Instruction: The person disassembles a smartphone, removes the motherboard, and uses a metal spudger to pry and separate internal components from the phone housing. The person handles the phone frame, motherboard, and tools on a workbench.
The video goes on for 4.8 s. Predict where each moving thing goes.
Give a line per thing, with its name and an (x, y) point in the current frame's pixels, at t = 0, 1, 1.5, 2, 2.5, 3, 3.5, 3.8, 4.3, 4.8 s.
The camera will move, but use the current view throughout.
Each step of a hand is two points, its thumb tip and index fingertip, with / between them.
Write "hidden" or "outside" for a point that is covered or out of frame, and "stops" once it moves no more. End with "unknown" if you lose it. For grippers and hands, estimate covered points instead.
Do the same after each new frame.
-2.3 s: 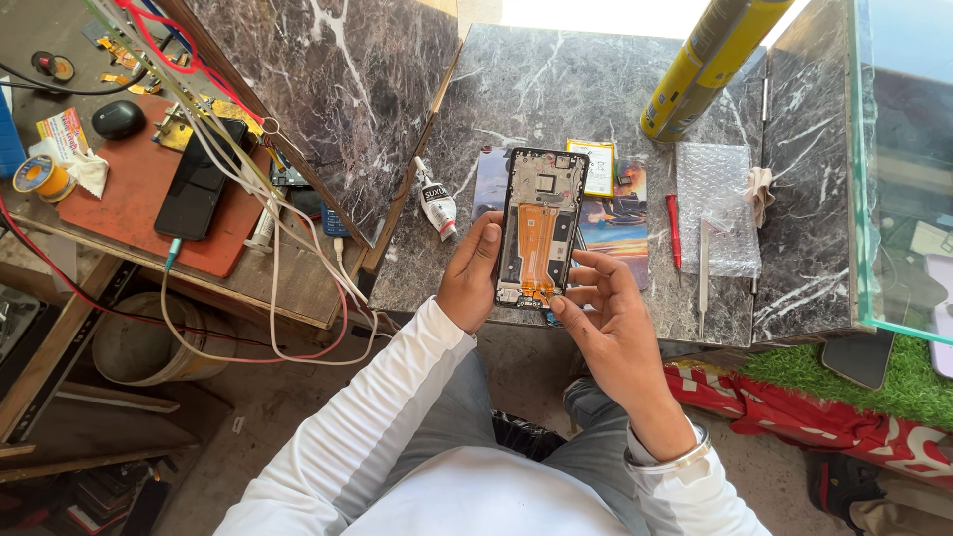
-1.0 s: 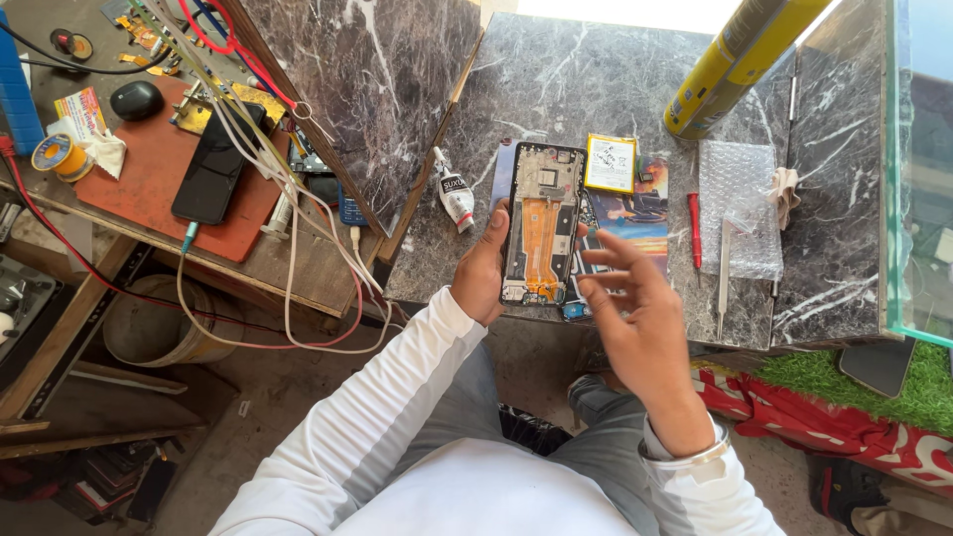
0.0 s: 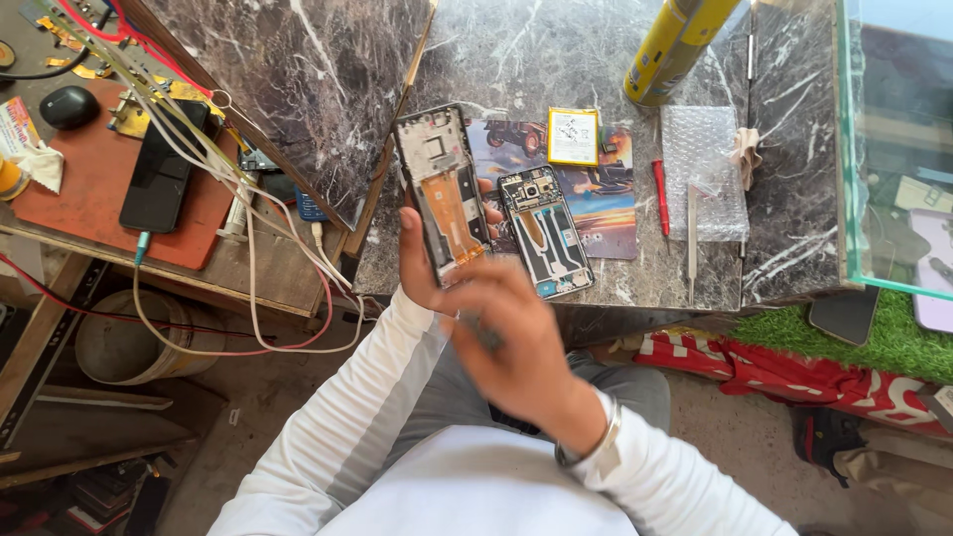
phone frame with orange flex cable: (445, 197) (520, 242) (513, 240) (513, 243) (496, 231) (506, 222) (503, 222) (491, 223) (476, 225) (475, 222)
left hand: (402, 213)/(464, 174) (508, 291)/(520, 193) (513, 294)/(527, 201) (515, 299)/(520, 204) (495, 268)/(505, 181) (507, 275)/(517, 188) (516, 282)/(511, 183) (509, 274)/(502, 177) (492, 256)/(499, 201) (498, 239)/(501, 212)
right hand: (454, 325)/(445, 302) (550, 294)/(544, 266) (526, 282)/(527, 276) (536, 270)/(533, 276) (543, 265)/(541, 251) (512, 287)/(517, 278) (530, 268)/(532, 268) (537, 255)/(538, 257) (554, 232)/(551, 236) (525, 259)/(535, 236)

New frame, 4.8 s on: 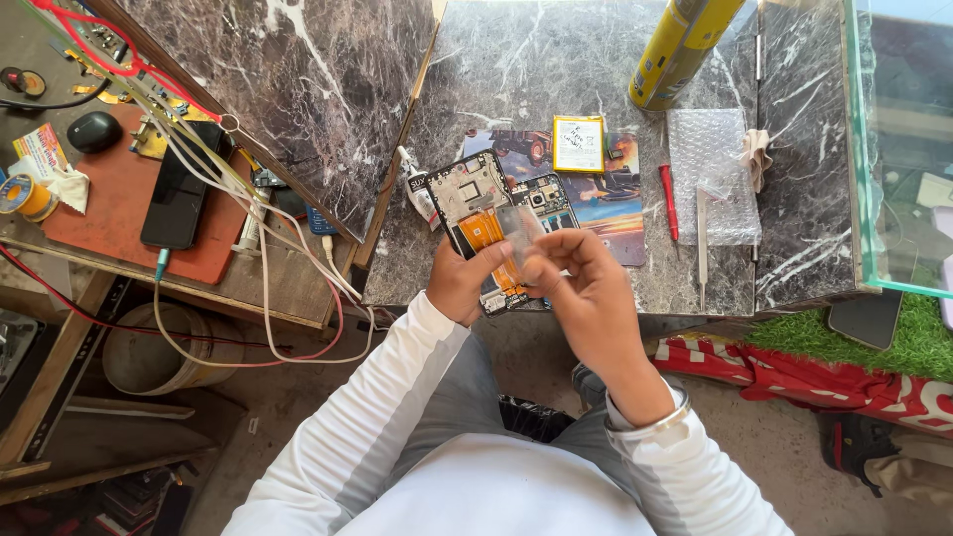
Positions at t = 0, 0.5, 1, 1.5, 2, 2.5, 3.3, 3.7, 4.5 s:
phone frame with orange flex cable: (482, 231) (485, 234) (485, 235) (493, 238) (496, 239) (515, 237) (644, 245) (646, 235) (646, 235)
left hand: (506, 248)/(508, 220) (507, 254)/(516, 228) (508, 260)/(523, 228) (505, 263)/(516, 224) (506, 263)/(515, 224) (506, 249)/(522, 200) (521, 242)/(523, 193) (524, 246)/(532, 202) (525, 246)/(536, 206)
right hand: (532, 267)/(542, 244) (521, 282)/(531, 261) (531, 272)/(535, 265) (541, 269)/(548, 263) (560, 258)/(557, 265) (573, 267)/(570, 265) (674, 267)/(689, 256) (689, 261)/(725, 216) (742, 165)/(758, 146)

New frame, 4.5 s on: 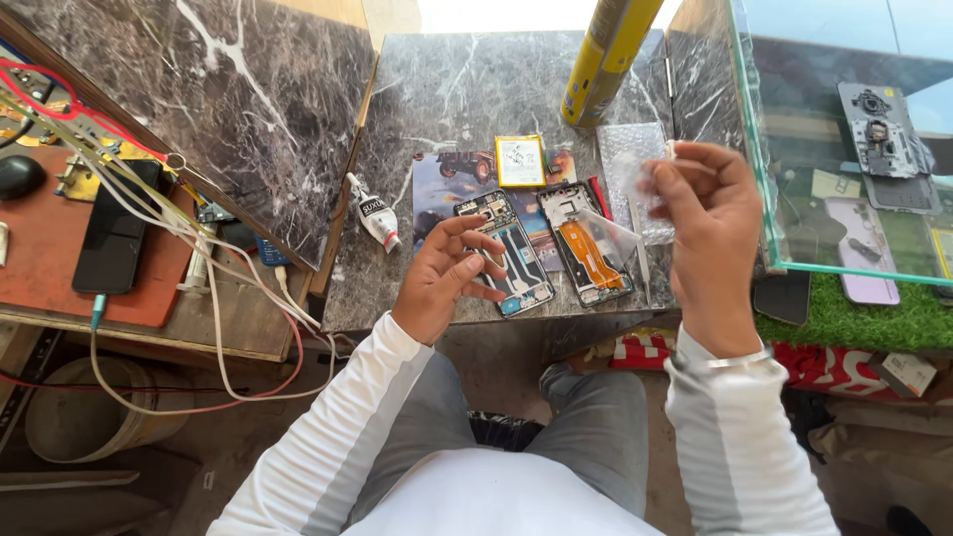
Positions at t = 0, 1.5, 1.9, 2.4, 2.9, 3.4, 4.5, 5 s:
phone frame with orange flex cable: (585, 243) (585, 243) (585, 243) (585, 243) (583, 242) (565, 247) (520, 275) (524, 270)
small clear plastic film: (652, 179) (512, 268) (657, 194) (658, 202) (658, 202) (658, 202) (658, 202) hidden
left hand: (476, 261)/(483, 223) (493, 268)/(484, 233) (487, 265)/(484, 239) (483, 262)/(485, 242) (480, 261)/(482, 243) (503, 276)/(492, 242) (513, 304)/(509, 257) (502, 302)/(478, 242)
right hand: (660, 173)/(672, 156) (539, 268)/(556, 230) (652, 184)/(652, 173) (632, 230)/(646, 213) (606, 226)/(621, 229) (604, 243)/(613, 248) (573, 293)/(562, 264) (634, 272)/(646, 252)

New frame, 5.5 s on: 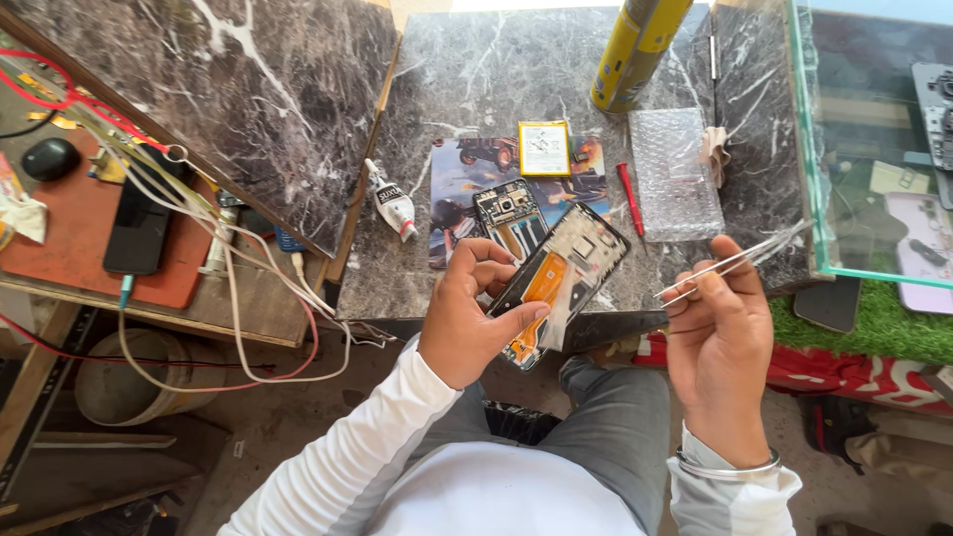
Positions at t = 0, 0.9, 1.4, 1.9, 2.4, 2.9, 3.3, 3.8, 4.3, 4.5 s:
phone frame with orange flex cable: (555, 286) (573, 341) (571, 341) (571, 344) (568, 344) (571, 343) (570, 349) (572, 361) stops
long metal tweezers: (733, 264) (733, 274) (722, 276) (700, 260) (703, 297) (714, 252) (690, 238) (612, 265) (604, 269) (605, 277)
left hand: (543, 311)/(506, 261) (557, 346)/(522, 261) (555, 346)/(524, 259) (556, 349)/(529, 264) (554, 344)/(519, 264) (554, 348)/(521, 268) (554, 355)/(525, 273) (557, 365)/(533, 281) (556, 369)/(535, 287) (554, 369)/(535, 289)
right hand: (710, 278)/(723, 245) (640, 284)/(668, 263) (632, 284)/(659, 266) (624, 283)/(642, 264) (615, 295)/(644, 271) (680, 252)/(670, 247) (652, 251)/(645, 238) (611, 312)/(613, 277) (601, 317)/(615, 273) (601, 321)/(618, 276)

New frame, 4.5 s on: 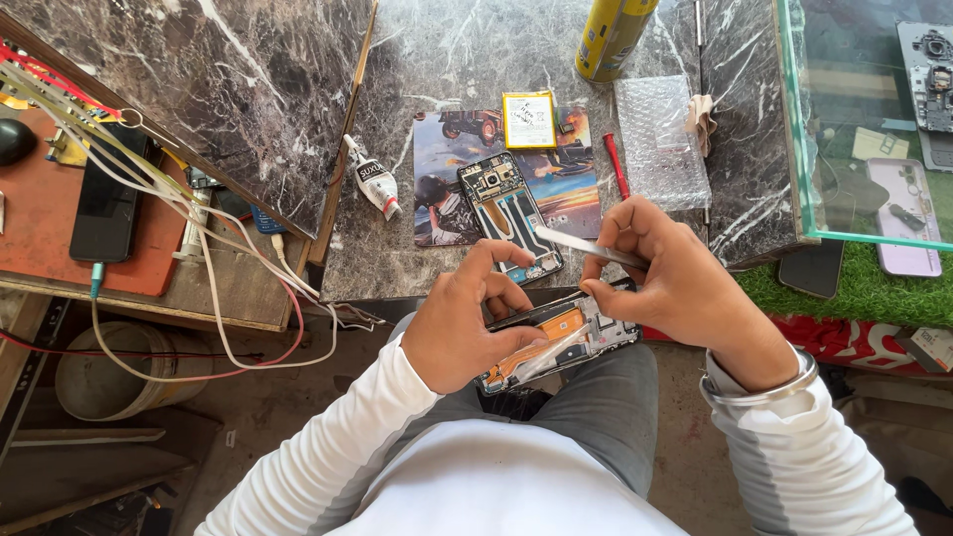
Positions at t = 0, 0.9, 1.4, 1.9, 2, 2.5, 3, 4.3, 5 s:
long metal tweezers: (593, 249) (631, 165) (613, 173) (616, 174) (640, 183) (745, 259) (677, 361) (698, 324) (685, 305)
left hand: (543, 343)/(522, 264) (535, 344)/(515, 271) (534, 344)/(513, 271) (536, 344)/(514, 271) (535, 343)/(513, 272) (538, 332)/(536, 286) (541, 329)/(535, 293) (543, 338)/(534, 278) (542, 339)/(528, 282)
right hand: (589, 293)/(605, 248) (616, 198)/(651, 172) (606, 202)/(637, 177) (611, 189)/(640, 179) (630, 176)/(644, 173) (751, 260)/(703, 289) (616, 322)/(627, 300) (608, 317)/(610, 273) (598, 310)/(599, 262)

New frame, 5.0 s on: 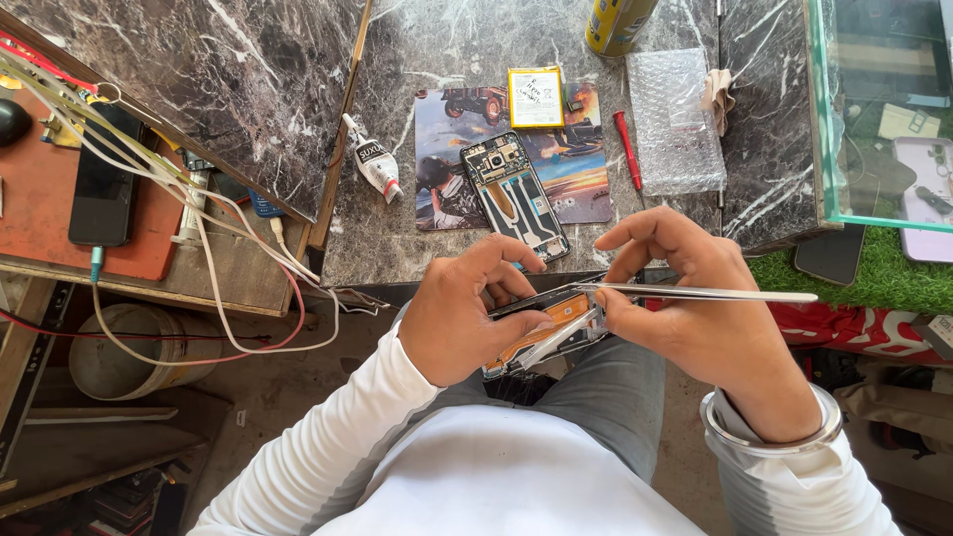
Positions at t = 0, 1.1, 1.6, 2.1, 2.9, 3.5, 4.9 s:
phone frame with orange flex cable: (563, 323) (569, 330) (570, 352) (565, 358) (562, 372) (562, 373) (563, 344)
long metal tweezers: (697, 292) (721, 264) (651, 278) (633, 293) (638, 301) (625, 316) (762, 337)
left hand: (548, 325)/(533, 266) (550, 334)/(533, 276) (554, 355)/(531, 291) (553, 358)/(534, 295) (550, 371)/(537, 311) (551, 371)/(538, 311) (543, 342)/(536, 305)
right hand: (606, 296)/(607, 246) (642, 257)/(638, 239) (592, 313)/(614, 289) (580, 324)/(602, 296) (586, 337)/(625, 299) (588, 347)/(610, 306) (742, 310)/(665, 268)

